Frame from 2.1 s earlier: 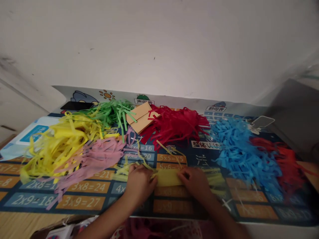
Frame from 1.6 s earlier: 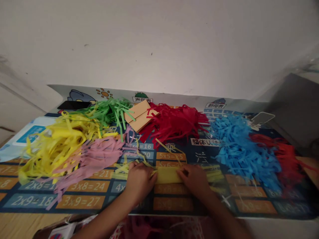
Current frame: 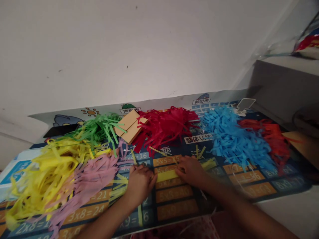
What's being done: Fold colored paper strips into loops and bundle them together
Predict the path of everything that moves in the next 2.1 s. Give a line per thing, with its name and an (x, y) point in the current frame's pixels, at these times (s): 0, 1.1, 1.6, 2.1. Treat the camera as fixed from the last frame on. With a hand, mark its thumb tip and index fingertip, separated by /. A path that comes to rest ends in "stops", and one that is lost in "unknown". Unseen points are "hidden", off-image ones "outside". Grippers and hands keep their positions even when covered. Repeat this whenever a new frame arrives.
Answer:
left hand: (155, 174)/(151, 181) (158, 179)/(158, 180) (153, 174)/(152, 178) (158, 180)/(160, 179)
right hand: (178, 168)/(182, 172) (168, 177)/(170, 177) (176, 169)/(178, 171) (174, 175)/(174, 177)

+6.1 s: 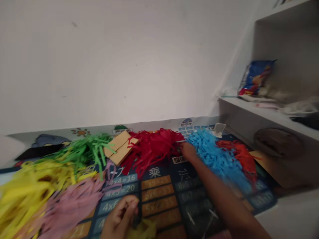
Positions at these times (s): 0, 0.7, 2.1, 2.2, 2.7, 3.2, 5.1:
yellow fringed paper sheet: (142, 228) outside outside outside (156, 233) (159, 229) outside
left hand: (137, 202)/(138, 206) (150, 211)/(150, 216) (155, 227)/(155, 227) (154, 227)/(154, 229) (148, 226)/(156, 232) (153, 227)/(161, 228) (160, 213)/(158, 211)
right hand: (181, 146)/(181, 147) (157, 210)/(154, 215) (157, 221)/(157, 229) (158, 222)/(158, 229) (161, 225)/(159, 229) (165, 225)/(162, 229) (214, 211)/(218, 220)

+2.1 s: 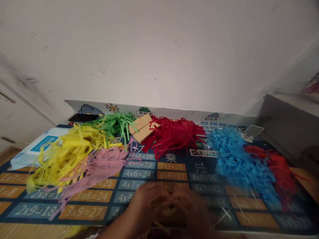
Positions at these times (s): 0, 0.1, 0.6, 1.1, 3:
yellow fringed paper sheet: (168, 209) (169, 209) (172, 205) (175, 203) (169, 212)
left hand: (171, 200)/(170, 200) (170, 200)/(169, 201) (166, 198)/(173, 204) (171, 199)/(177, 203) (177, 191)/(173, 188)
right hand: (173, 196)/(172, 202) (174, 197)/(172, 203) (177, 201)/(174, 203) (181, 202)/(177, 204) (232, 208)/(235, 217)

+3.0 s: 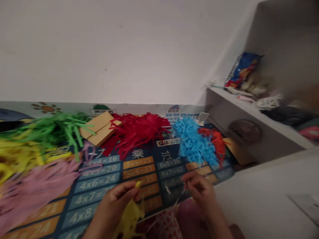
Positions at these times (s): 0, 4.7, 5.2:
light green fringed paper sheet: hidden outside (112, 178)
left hand: (138, 188)/(137, 187) outside (93, 201)/(111, 181)

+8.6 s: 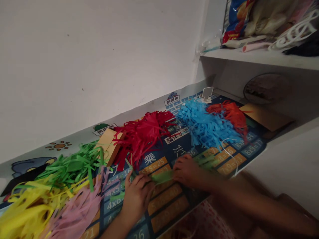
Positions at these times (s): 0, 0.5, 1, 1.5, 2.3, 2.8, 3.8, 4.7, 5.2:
light green fringed paper sheet: (162, 177) (164, 176) (164, 174) (163, 177) (164, 175) (160, 175) (168, 176) (165, 206) (163, 201)
left hand: (152, 186)/(156, 185) (153, 176)/(151, 185) (158, 182)/(160, 182) (152, 183)/(158, 184) (153, 179)/(155, 180) unknown
right hand: (175, 177)/(175, 177) (174, 171)/(177, 172) (172, 177)/(172, 178) (172, 173)/(173, 175) (172, 170)/(173, 168) (164, 173)/(165, 173) (175, 171)/(175, 173) (157, 205)/(160, 203) (159, 163)/(160, 166)

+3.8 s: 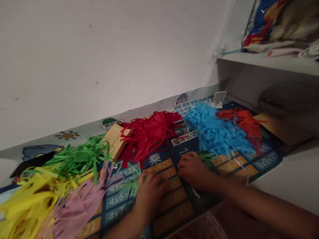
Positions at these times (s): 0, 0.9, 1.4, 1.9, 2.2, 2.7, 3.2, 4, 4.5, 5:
light green fringed paper sheet: (173, 178) (174, 211) (170, 205) (165, 210) (163, 214) (154, 237) (152, 233) (155, 212) (165, 223) (168, 230)
left hand: (162, 185)/(167, 184) (159, 212)/(165, 205) (156, 197)/(160, 195) unknown
right hand: (181, 174)/(181, 175) (165, 209)/(167, 207) (167, 164)/(167, 167) (180, 129)/(181, 130) (167, 186)/(161, 188) (162, 194)/(160, 194) (162, 195)/(161, 194) (203, 167)/(205, 168) (183, 177)/(179, 178) (171, 185)/(169, 189)

